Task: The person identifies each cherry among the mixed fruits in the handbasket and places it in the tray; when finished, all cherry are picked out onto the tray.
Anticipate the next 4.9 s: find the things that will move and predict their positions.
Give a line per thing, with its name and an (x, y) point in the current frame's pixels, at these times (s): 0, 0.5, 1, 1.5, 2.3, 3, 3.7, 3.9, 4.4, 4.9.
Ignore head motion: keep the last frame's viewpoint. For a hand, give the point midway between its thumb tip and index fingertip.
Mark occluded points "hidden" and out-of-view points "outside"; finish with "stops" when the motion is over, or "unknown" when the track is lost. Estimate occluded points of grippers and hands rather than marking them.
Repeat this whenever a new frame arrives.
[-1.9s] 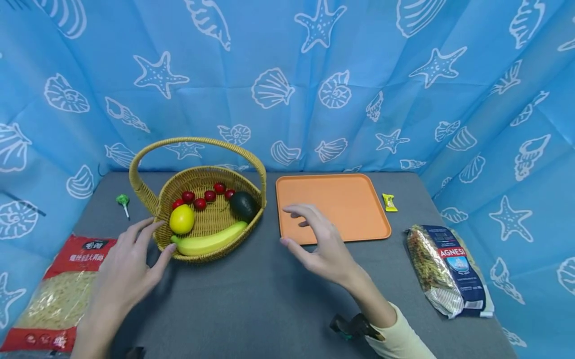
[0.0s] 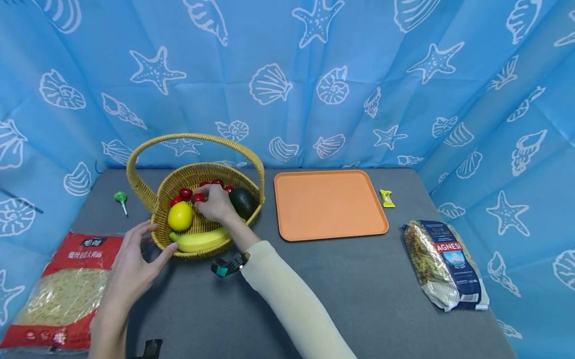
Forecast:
red cherry: (199, 198) (207, 202) (276, 206) (288, 184) (284, 183) stops
right hand: (199, 199) (209, 204) (274, 208) (290, 185) (288, 181) (283, 193) (205, 196) (196, 194) (194, 198) (198, 196)

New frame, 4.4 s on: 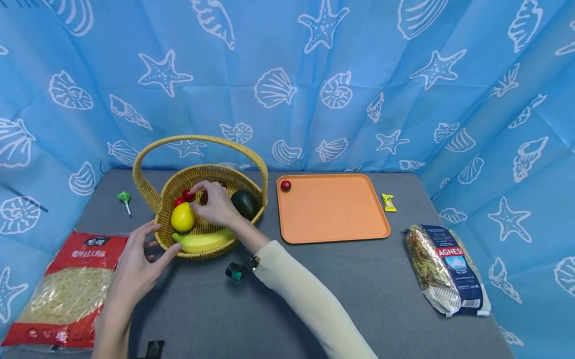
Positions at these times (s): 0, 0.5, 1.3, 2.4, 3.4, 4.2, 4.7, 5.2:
red cherry: (205, 191) (202, 195) (197, 204) (271, 206) (305, 184) stops
right hand: (198, 199) (202, 197) (200, 204) (272, 206) (309, 183) (308, 184) (279, 200) (218, 194)

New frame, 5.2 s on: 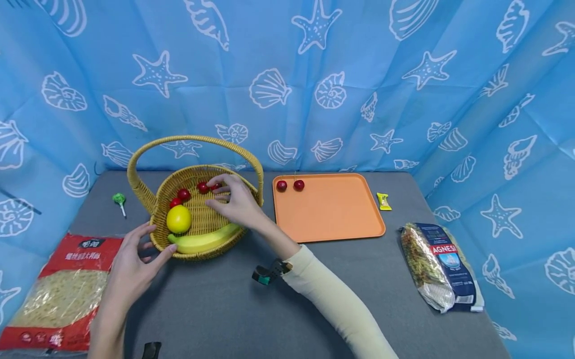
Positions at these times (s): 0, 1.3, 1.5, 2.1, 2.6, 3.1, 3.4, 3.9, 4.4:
dark red cherry: (216, 186) (203, 196) (211, 203) (288, 204) (319, 183) stops
right hand: (213, 194) (204, 196) (213, 204) (291, 207) (321, 183) (319, 182) (320, 180) (299, 189) (246, 204)

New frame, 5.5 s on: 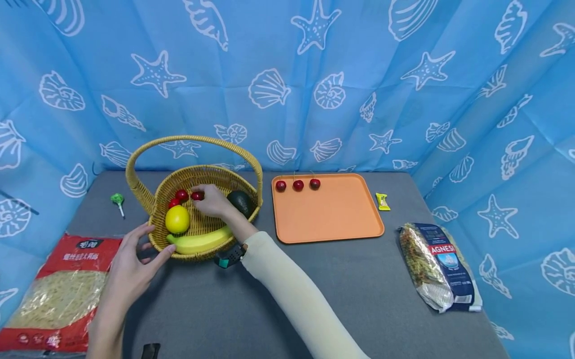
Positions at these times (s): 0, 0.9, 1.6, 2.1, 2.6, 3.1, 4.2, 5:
red cherry: (197, 195) (206, 200) (285, 207) (283, 213) (283, 213) hidden (283, 214) (283, 214)
right hand: (197, 196) (207, 201) (287, 209) (288, 213) (288, 213) (267, 215) (192, 193) (183, 192)

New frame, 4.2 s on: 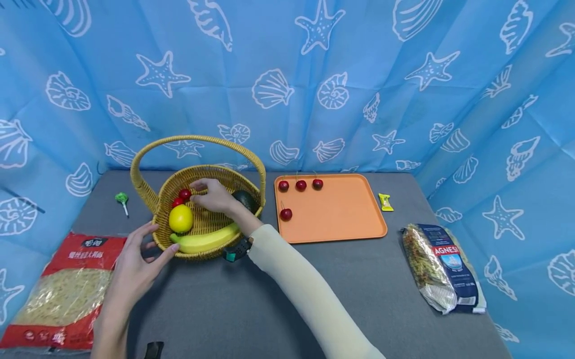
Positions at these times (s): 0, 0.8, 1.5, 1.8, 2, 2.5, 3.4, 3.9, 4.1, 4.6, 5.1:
red cherry: (185, 194) (184, 193) (201, 192) (243, 213) (274, 217) (304, 211) stops
right hand: (196, 193) (187, 192) (203, 194) (245, 216) (275, 220) (306, 212) (305, 211) (285, 211) (260, 216) (203, 203) (188, 194)

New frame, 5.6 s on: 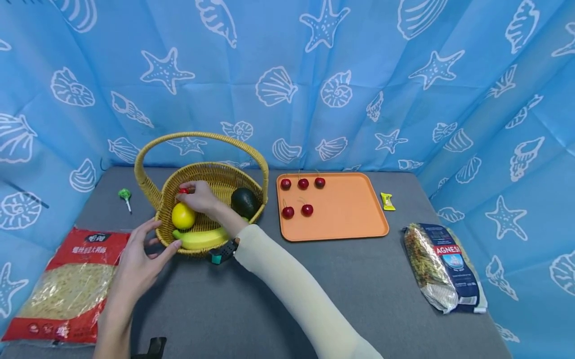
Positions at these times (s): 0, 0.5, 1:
bright red cherry: (182, 192) (194, 191) (258, 213)
right hand: (183, 192) (196, 192) (261, 215)

